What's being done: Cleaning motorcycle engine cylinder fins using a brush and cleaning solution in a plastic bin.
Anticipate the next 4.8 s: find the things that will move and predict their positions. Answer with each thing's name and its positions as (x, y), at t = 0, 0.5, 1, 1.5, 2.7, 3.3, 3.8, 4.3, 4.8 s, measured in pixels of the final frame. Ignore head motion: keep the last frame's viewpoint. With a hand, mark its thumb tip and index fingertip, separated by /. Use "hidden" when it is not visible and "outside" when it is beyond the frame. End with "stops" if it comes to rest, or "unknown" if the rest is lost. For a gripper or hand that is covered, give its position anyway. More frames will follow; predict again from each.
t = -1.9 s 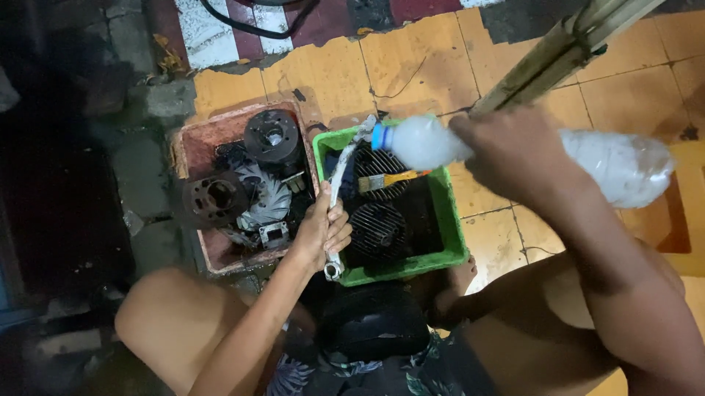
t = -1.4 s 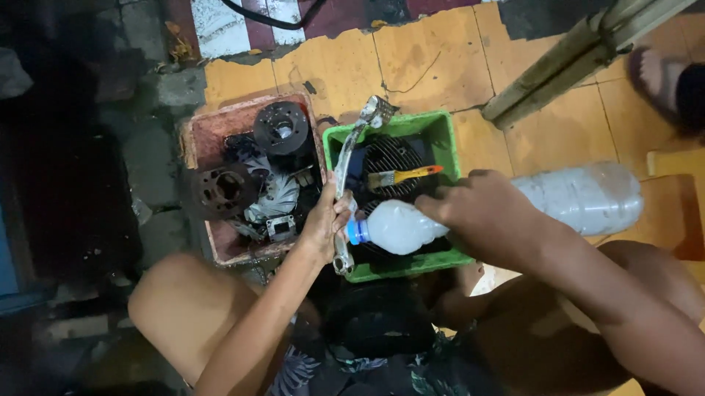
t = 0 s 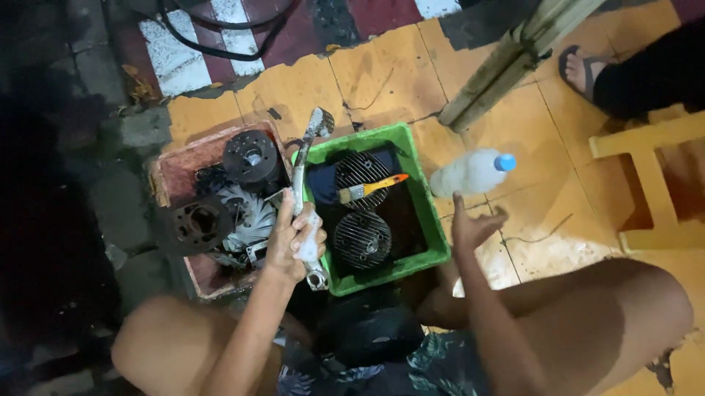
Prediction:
curved silver metal kick-start lever: (298, 196) (296, 202) (298, 202) (310, 205) (331, 211) (347, 216) (339, 214) (331, 220) (321, 208)
paintbrush with orange handle: (371, 188) (374, 192) (300, 259) (301, 240) (356, 232) (377, 209) (365, 222) (355, 260) (348, 259)
left hand: (284, 192)/(297, 229) (282, 193)/(295, 231) (287, 192)/(299, 226) (300, 195)/(304, 231) (322, 199)/(328, 243) (336, 216)/(338, 254) (332, 203)/(339, 240) (326, 205)/(339, 234) (314, 196)/(324, 226)
right hand: (447, 201)/(481, 199) (393, 167)/(400, 176) (347, 280)/(335, 259) (349, 265)/(343, 246) (386, 266)/(385, 242) (390, 222)/(389, 226) (378, 242)/(367, 240) (364, 279)/(360, 281) (359, 287)/(352, 284)

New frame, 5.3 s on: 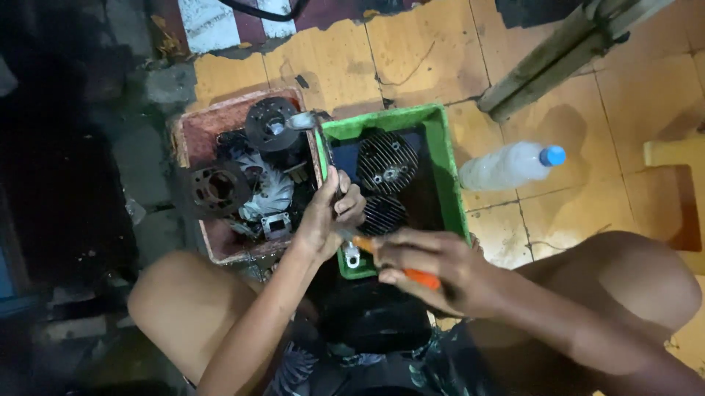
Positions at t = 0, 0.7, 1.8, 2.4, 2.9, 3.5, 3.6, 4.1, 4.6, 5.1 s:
curved silver metal kick-start lever: (334, 185) (334, 173) (344, 178) (356, 184) (363, 188) (356, 182) (355, 186) (351, 185) (344, 182) (362, 189)
paintbrush with orange handle: (387, 256) (386, 260) (391, 249) (390, 268) (397, 234) (396, 245) (389, 283) (393, 281) (389, 274) (392, 226)
left hand: (333, 168)/(344, 192) (327, 168)/(351, 177) (333, 169)/(354, 196) (350, 180)/(366, 199) (358, 182)/(375, 200) (335, 215)/(367, 195) (338, 200)/(365, 193) (346, 174)/(362, 193) (334, 171)/(353, 188) (342, 179)/(373, 199)
right hand: (384, 282)/(375, 266) (385, 283)/(373, 276) (388, 285)/(381, 270) (386, 291)/(387, 280) (387, 270)/(388, 261) (391, 283)/(389, 266) (385, 298)/(387, 289) (383, 295)/(382, 289) (387, 292)/(385, 289) (386, 257)/(381, 248)

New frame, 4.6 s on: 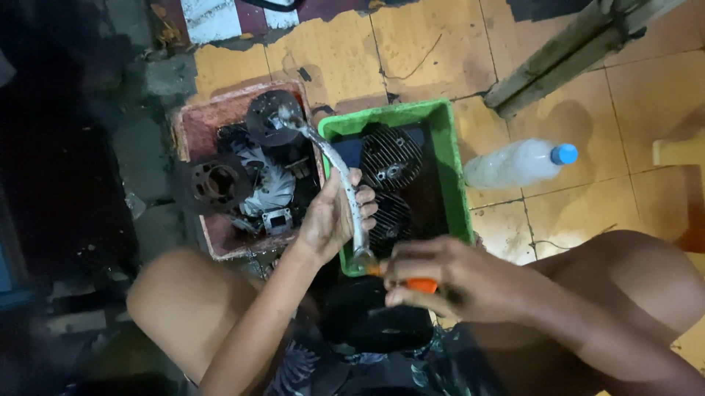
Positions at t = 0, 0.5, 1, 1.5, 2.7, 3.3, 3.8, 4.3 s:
curved silver metal kick-start lever: (346, 178) (365, 185) (382, 202) (378, 200) (376, 204) (383, 205) (382, 208) (385, 214)
paintbrush with orange handle: (393, 275) (397, 226) (421, 207) (421, 230) (410, 231) (440, 193) (478, 179) (475, 200)
left hand: (336, 167)/(355, 184) (344, 175)/(375, 196) (369, 212)/(397, 219) (377, 235)/(366, 201) (380, 217)/(373, 207) (391, 225)/(379, 211) (384, 227)/(383, 236) (384, 231)/(370, 253)
right hand: (391, 294)/(388, 290) (390, 258)/(385, 248) (417, 235)/(407, 230) (415, 251)/(403, 237) (406, 253)/(397, 241) (434, 229)/(428, 219) (478, 189)/(455, 193) (442, 200)/(440, 191)

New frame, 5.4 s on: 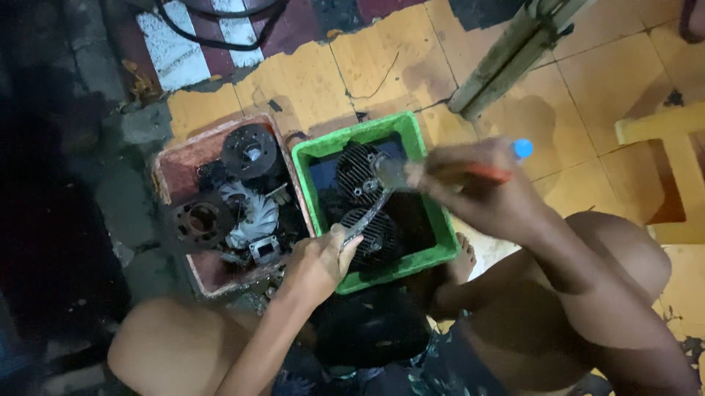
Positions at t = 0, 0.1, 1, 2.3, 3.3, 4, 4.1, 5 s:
curved silver metal kick-start lever: (357, 228) (357, 229) (359, 228) (369, 237) (368, 237) (363, 229) stops
paintbrush with orange handle: (443, 172) (444, 168) (443, 175) (440, 187) (441, 195) (435, 183) (445, 170) (436, 186)
left hand: (356, 243)/(341, 230) (355, 243)/(341, 229) (358, 243)/(344, 236) (368, 248)/(352, 248) (367, 249)/(354, 244) (365, 243)/(352, 242) (365, 243)/(351, 243) (370, 240)/(356, 238)
right hand: (409, 183)/(412, 183) (411, 171)/(415, 173) (414, 183)/(411, 184) (428, 193)/(424, 196) (424, 203)/(423, 205) (405, 193)/(403, 182) (408, 187)/(408, 176) (413, 199)/(406, 190)

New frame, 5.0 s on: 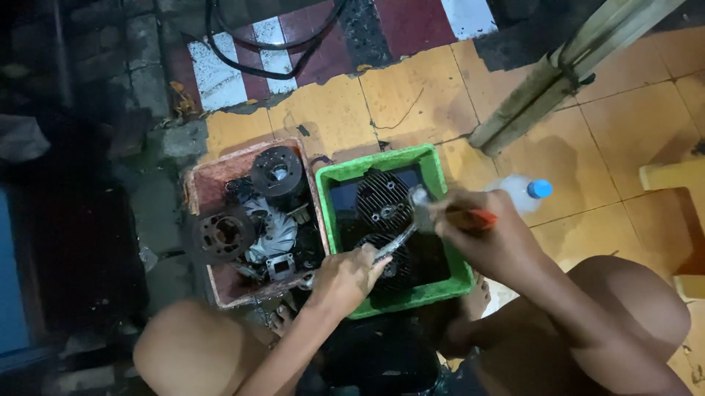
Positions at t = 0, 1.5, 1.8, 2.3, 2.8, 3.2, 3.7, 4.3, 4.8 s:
curved silver metal kick-start lever: (382, 253) (382, 256) (383, 250) (369, 243) (362, 236) (359, 234) (357, 234) (356, 233) (350, 234)
paintbrush with orange handle: (454, 218) (449, 224) (442, 224) (433, 232) (408, 263) (432, 214) (412, 234) (417, 234) (403, 254)
left hand: (385, 265)/(371, 261) (385, 267)/(370, 269) (383, 262)/(368, 266) (365, 247)/(361, 273) (352, 233)/(363, 267) (350, 235)/(362, 265) (347, 234)/(359, 265) (351, 237)/(349, 268) (349, 237)/(349, 267)
right hand: (431, 228)/(424, 219) (428, 240)/(424, 236) (430, 250)/(429, 244) (424, 252)/(408, 239) (398, 265)/(391, 260) (407, 239)/(420, 240) (395, 243)/(395, 247) (400, 249)/(386, 234) (397, 259)/(382, 242)

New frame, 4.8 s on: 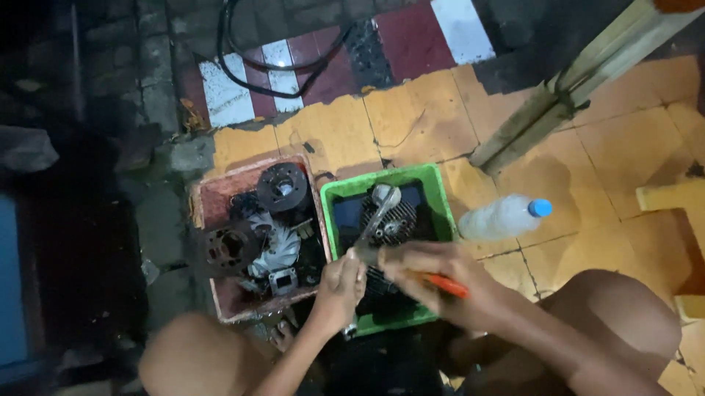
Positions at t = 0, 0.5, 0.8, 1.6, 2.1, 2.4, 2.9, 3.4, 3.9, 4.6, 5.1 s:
curved silver metal kick-start lever: (356, 251) (358, 247) (350, 246) (344, 255) (329, 254) (328, 257) (329, 257) (325, 256) (333, 260) stops
paintbrush with orange handle: (410, 271) (423, 248) (408, 260) (405, 248) (434, 199) (428, 201) (432, 209) (440, 204) (431, 215) (443, 205) (434, 212)
left hand: (355, 253)/(354, 283) (353, 251)/(351, 281) (340, 243)/(352, 280) (334, 237)/(335, 278) (319, 237)/(321, 278) (323, 240)/(321, 281) (323, 241)/(321, 282) (320, 240)/(317, 283) (329, 242)/(326, 282) stops
right hand: (404, 276)/(389, 259) (407, 256)/(400, 243) (401, 266)/(394, 255) (395, 251)/(392, 240) (403, 195)/(405, 190) (407, 198)/(401, 190) (410, 205)/(406, 194) (414, 202)/(411, 191) (411, 210)/(405, 199) (412, 207)/(410, 193) (409, 209)/(404, 199)

